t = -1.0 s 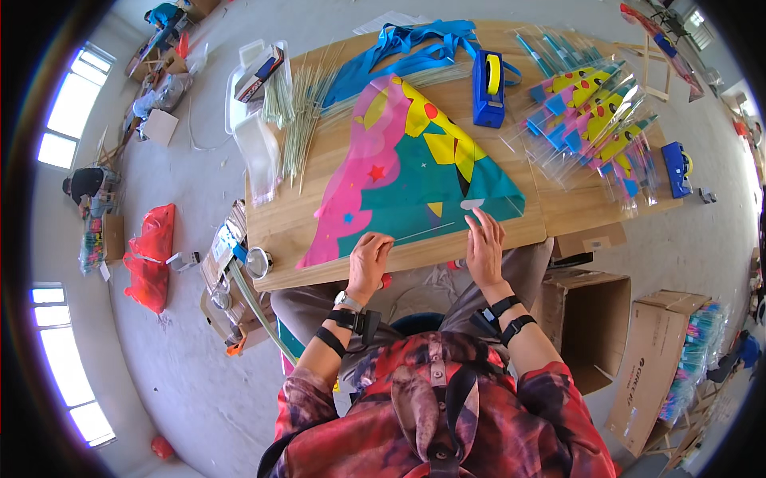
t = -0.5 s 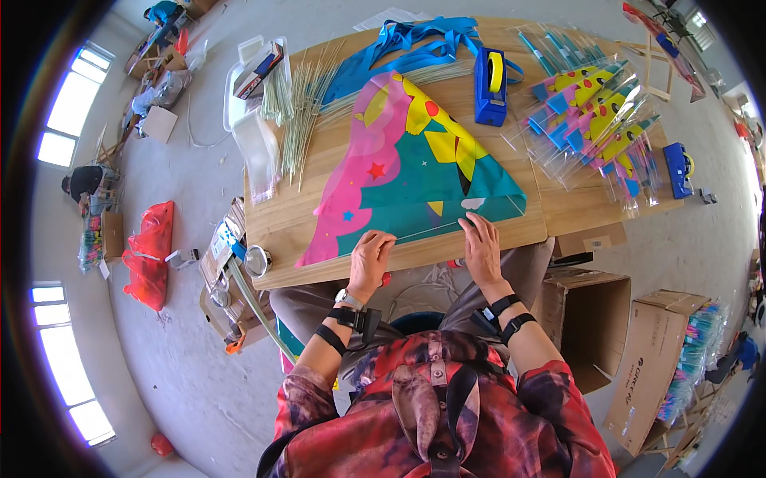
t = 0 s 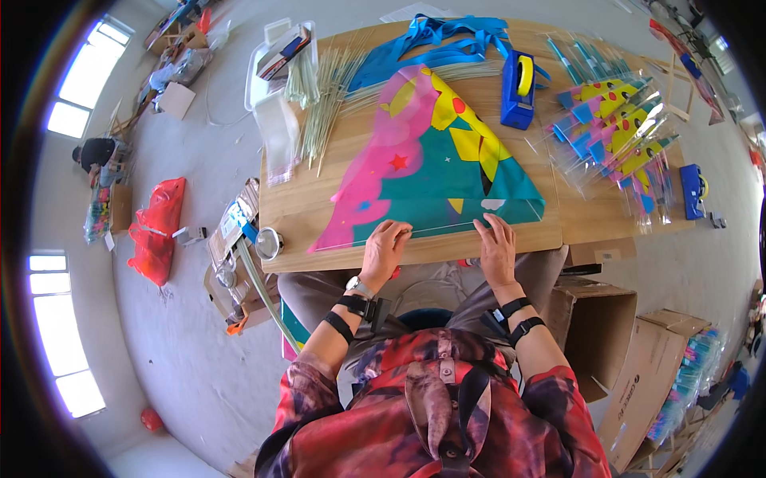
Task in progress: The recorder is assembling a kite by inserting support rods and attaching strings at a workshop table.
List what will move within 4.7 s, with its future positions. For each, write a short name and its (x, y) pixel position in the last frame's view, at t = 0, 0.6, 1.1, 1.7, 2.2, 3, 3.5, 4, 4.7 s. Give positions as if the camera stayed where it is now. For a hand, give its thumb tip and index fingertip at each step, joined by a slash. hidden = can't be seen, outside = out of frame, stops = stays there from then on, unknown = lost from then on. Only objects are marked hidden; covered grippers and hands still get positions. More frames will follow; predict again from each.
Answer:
left hand: (407, 234)/(408, 229) (407, 232)/(407, 224) (405, 228)/(406, 219) (402, 229)/(403, 220) (395, 232)/(396, 224) (400, 236)/(398, 225) (399, 236)/(398, 224) (397, 237)/(397, 223) (330, 260)/(319, 244)

